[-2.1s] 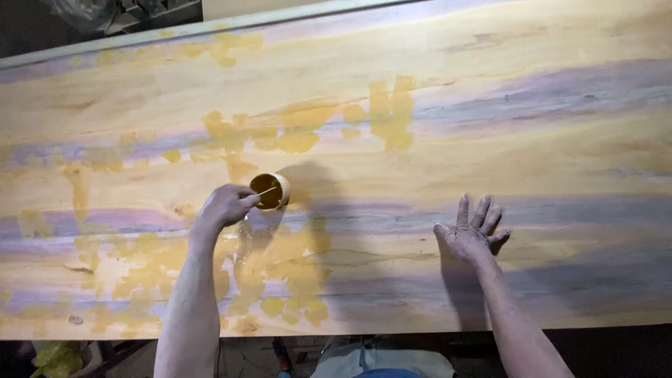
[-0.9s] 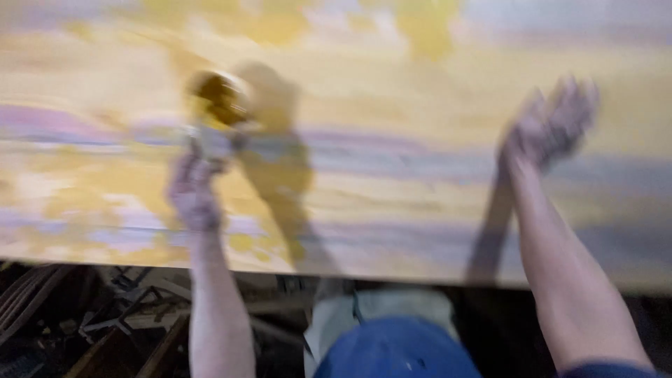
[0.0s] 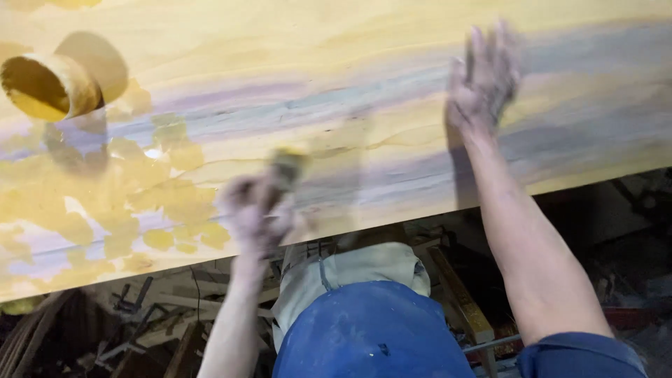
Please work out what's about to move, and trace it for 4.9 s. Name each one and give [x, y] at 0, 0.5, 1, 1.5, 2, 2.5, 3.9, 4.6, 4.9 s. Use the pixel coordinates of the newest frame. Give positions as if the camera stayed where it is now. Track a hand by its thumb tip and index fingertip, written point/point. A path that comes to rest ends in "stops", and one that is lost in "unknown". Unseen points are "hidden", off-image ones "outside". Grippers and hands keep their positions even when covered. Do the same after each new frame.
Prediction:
pale yellow putty scraper: [282, 176] [323, 176] [328, 151] [270, 169] [302, 133] [413, 96] [459, 89] [368, 161] [300, 173]
left hand: [288, 197]/[277, 177] [320, 209]/[317, 182] [315, 172]/[324, 158] [269, 184]/[266, 184] [288, 143]/[296, 147] [405, 97]/[397, 106] [436, 106]/[463, 90] [358, 160]/[350, 177] [295, 179]/[296, 172]
right hand: [457, 60]/[474, 27] [526, 105]/[568, 91] [527, 104]/[570, 93] [527, 104]/[572, 93] [525, 101]/[564, 95] [531, 103]/[563, 96] [529, 102]/[563, 93] [527, 109]/[523, 113] [515, 112]/[518, 114]

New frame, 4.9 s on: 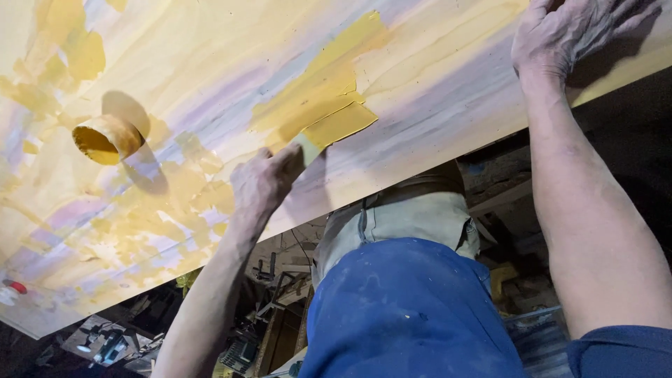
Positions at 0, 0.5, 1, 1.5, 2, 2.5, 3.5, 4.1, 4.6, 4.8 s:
pale yellow putty scraper: [301, 150] [272, 180] [413, 82] [335, 107] [365, 70] [396, 58] [413, 38] [295, 76] [335, 43] [314, 81]
left hand: [297, 157]/[299, 150] [276, 201]/[264, 177] [408, 113]/[407, 72] [335, 117]/[338, 118] [341, 99]/[355, 94] [389, 67]/[395, 76] [398, 65]/[398, 46] [307, 93]/[286, 60] [342, 70]/[328, 60] [318, 111]/[307, 101]

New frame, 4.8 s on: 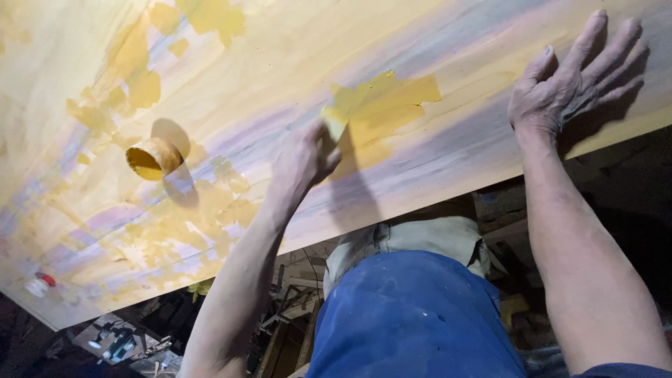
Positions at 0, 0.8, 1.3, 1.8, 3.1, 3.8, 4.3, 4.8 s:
pale yellow putty scraper: [332, 127] [281, 118] [325, 89] [323, 78] [290, 134] [279, 79] [285, 105] [273, 110]
left hand: [333, 152]/[324, 143] [290, 121]/[281, 131] [340, 103]/[315, 87] [332, 98]/[318, 95] [299, 145]/[289, 137] [289, 93]/[270, 82] [299, 120]/[271, 100] [284, 128]/[266, 101]
right hand: [550, 47]/[601, 13] [542, 52]/[601, 13] [549, 49]/[601, 13] [552, 50]/[604, 12] [543, 9]/outside outside outside outside

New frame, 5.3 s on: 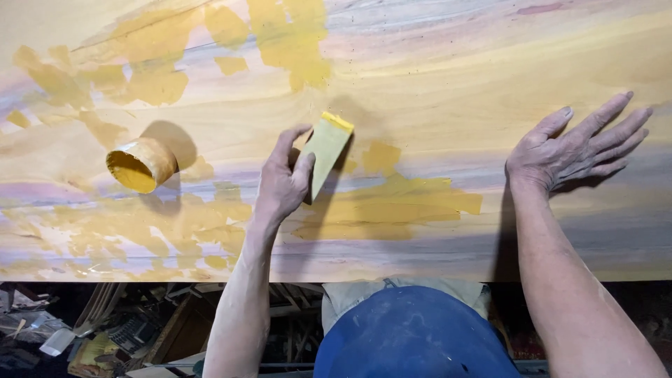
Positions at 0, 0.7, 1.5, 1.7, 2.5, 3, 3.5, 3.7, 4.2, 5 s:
pale yellow putty scraper: [324, 150] [322, 153] [305, 131] [299, 151] [294, 134] [310, 98] [338, 94] [332, 97] [351, 87] [332, 184]
left hand: [308, 157]/[310, 128] [328, 173]/[314, 147] [314, 151]/[295, 124] [308, 168]/[289, 143] [292, 153]/[282, 141] [317, 122]/[303, 92] [343, 121]/[334, 84] [332, 132]/[326, 94] [360, 111]/[340, 92] [347, 189]/[320, 176]
right hand: [571, 106]/[630, 95] [567, 107]/[629, 96] [560, 109]/[625, 97] [569, 106]/[627, 96] [560, 110]/[625, 98] [560, 110]/[629, 97] [568, 111]/[626, 98] [564, 110]/[627, 97] [571, 108]/[630, 95] [572, 107]/[607, 106]

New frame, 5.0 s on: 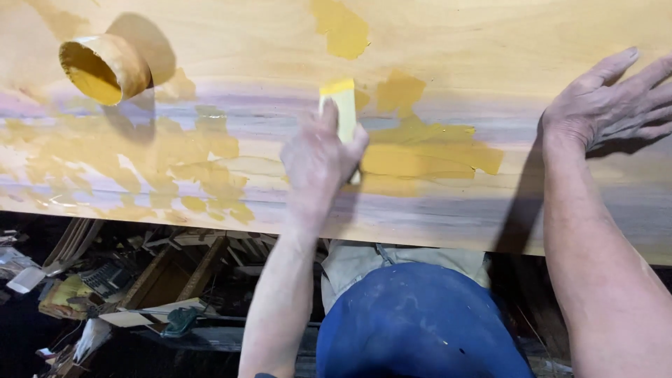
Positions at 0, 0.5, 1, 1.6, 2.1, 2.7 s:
pale yellow putty scraper: [340, 118] [357, 156] [401, 133] [326, 136] [348, 117] [363, 179]
left hand: [357, 125]/[327, 106] [374, 168]/[350, 147] [409, 153]/[395, 124] [333, 155]/[317, 125] [360, 135]/[340, 106] [372, 197]/[356, 166]
right hand: [635, 53]/outside [631, 53]/outside [626, 49]/outside [619, 53]/outside [632, 54]/outside [640, 55]/[668, 60]

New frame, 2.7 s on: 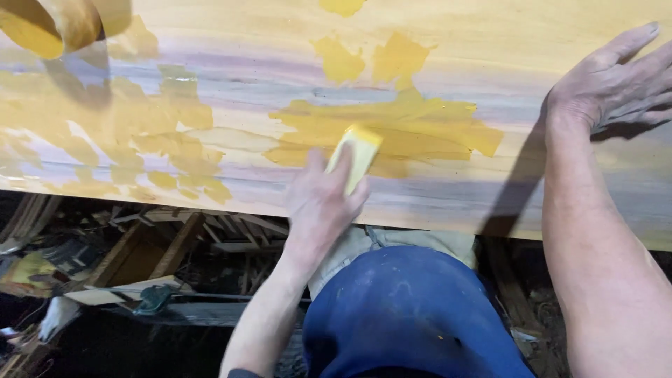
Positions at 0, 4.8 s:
pale yellow putty scraper: [354, 158] [266, 187]
left hand: [363, 177]/[346, 142] [282, 201]/[255, 174]

